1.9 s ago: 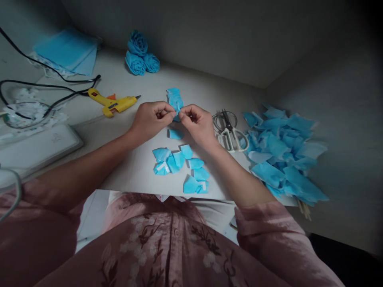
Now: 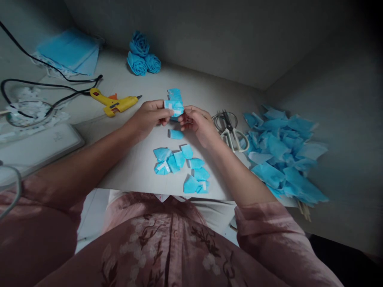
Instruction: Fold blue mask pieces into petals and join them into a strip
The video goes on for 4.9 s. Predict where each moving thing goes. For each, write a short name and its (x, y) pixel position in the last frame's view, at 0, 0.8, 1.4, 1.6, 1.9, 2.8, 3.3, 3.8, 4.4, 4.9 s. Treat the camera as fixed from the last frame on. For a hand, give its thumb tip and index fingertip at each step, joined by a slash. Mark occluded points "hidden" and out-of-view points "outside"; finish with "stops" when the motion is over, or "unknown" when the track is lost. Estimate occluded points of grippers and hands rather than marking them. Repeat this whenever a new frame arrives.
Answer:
blue mask petal: (174, 108) (174, 111) (179, 109) (178, 111) (178, 111) (178, 109) (183, 100) (177, 104) (176, 110) (177, 114)
left hand: (178, 114)/(171, 116) (176, 115)/(168, 119) (174, 113)/(174, 118) (173, 114)/(173, 114) (173, 116)/(174, 116) (166, 109)/(170, 111) unknown
right hand: (181, 106)/(180, 115) (177, 114)/(181, 119) (178, 110)/(181, 116) (176, 110)/(180, 117) (174, 113)/(180, 119) (179, 110)/(184, 117) (187, 105)/(189, 111) (180, 109)/(184, 115) (185, 103)/(180, 107) (179, 112)/(181, 115)

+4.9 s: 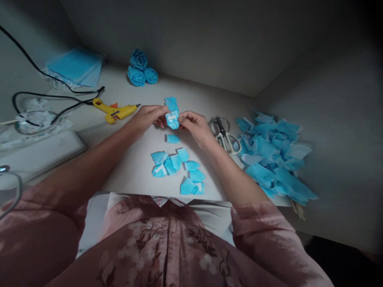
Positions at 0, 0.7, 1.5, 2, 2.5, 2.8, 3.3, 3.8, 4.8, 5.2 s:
blue mask petal: (172, 120) (172, 123) (175, 119) (174, 121) (174, 121) (174, 122) (176, 114) (168, 114) (170, 119) (172, 115)
left hand: (170, 109)/(168, 118) (168, 117)/(166, 120) (169, 117)/(170, 120) (170, 119)/(169, 121) (168, 120)/(170, 120) (169, 120)/(169, 120) (163, 100)/(162, 107) (165, 110)/(161, 114) (167, 115)/(162, 118) (163, 106)/(162, 109)
right hand: (174, 118)/(176, 121) (174, 119)/(176, 123) (176, 117)/(177, 122) (174, 119)/(175, 122) (175, 120)/(175, 123) (173, 120)/(174, 123) (178, 111)/(181, 115) (171, 111)/(174, 114) (172, 116)/(176, 121) (177, 113)/(181, 117)

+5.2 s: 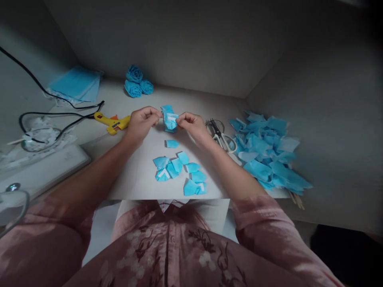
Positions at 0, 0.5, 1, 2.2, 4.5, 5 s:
blue mask petal: (171, 122) (171, 124) (171, 124) (170, 126) (177, 120) (170, 132)
left hand: (162, 114)/(160, 117) (166, 124)/(165, 122) (167, 122)/(168, 122) (167, 125)/(167, 126) (80, 106)/(81, 97) (167, 126)/(168, 129)
right hand: (175, 120)/(178, 123) (171, 122)/(174, 126) (172, 122)/(173, 126) (170, 125)/(172, 129) (179, 117)/(180, 118) (171, 130)/(170, 118)

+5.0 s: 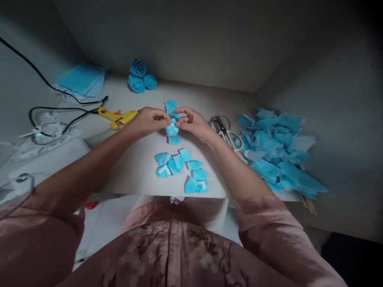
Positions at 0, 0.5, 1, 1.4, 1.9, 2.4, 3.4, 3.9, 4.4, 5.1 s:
blue mask petal: (172, 128) (173, 120) (184, 110) (181, 113) (182, 111) (173, 126) stops
left hand: (169, 122)/(170, 125) (170, 114)/(168, 117) (157, 111)/(158, 113) (166, 117)/(170, 122) (169, 112)/(168, 113) (167, 114)/(168, 115) (173, 113)/(171, 117) (174, 118)/(170, 118) (171, 118)/(169, 117) (173, 119)/(170, 121)
right hand: (173, 125)/(172, 114) (174, 116)/(177, 120) (184, 108)/(190, 113) (182, 112)/(186, 115) (184, 111)/(186, 114) (175, 122)/(181, 119) (178, 122)/(183, 116) (176, 121)/(182, 116) (176, 116)/(180, 103) (176, 116)/(178, 100)

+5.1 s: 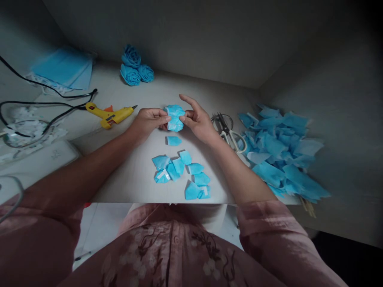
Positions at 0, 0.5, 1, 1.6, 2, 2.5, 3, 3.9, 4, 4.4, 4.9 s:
blue mask petal: (175, 125) (175, 126) (174, 126) (177, 126) (174, 124) (174, 122) (177, 128) (170, 130) (172, 128) (175, 101) (178, 112)
strip of joined blue petals: (175, 115) (175, 115) (174, 115) (177, 114) (175, 113) (179, 113) (180, 115) (171, 117) (172, 115) (171, 82) (168, 101)
left hand: (172, 118)/(169, 120) (172, 119)/(168, 120) (172, 120)/(168, 121) (174, 125)/(172, 127) (170, 119)/(169, 120) (161, 110)/(166, 113) (162, 112)/(166, 114) (165, 118)/(167, 101) (165, 114)/(166, 98) (165, 89)/(166, 75) (157, 109)/(160, 97)
right hand: (177, 115)/(178, 96) (174, 119)/(176, 99) (179, 113)/(178, 98) (178, 115)/(176, 101) (182, 111)/(178, 99) (184, 115)/(185, 103) (183, 118)/(186, 99) (183, 113)/(181, 99) (183, 114)/(180, 99) (192, 106)/(190, 98) (175, 125)/(175, 127)

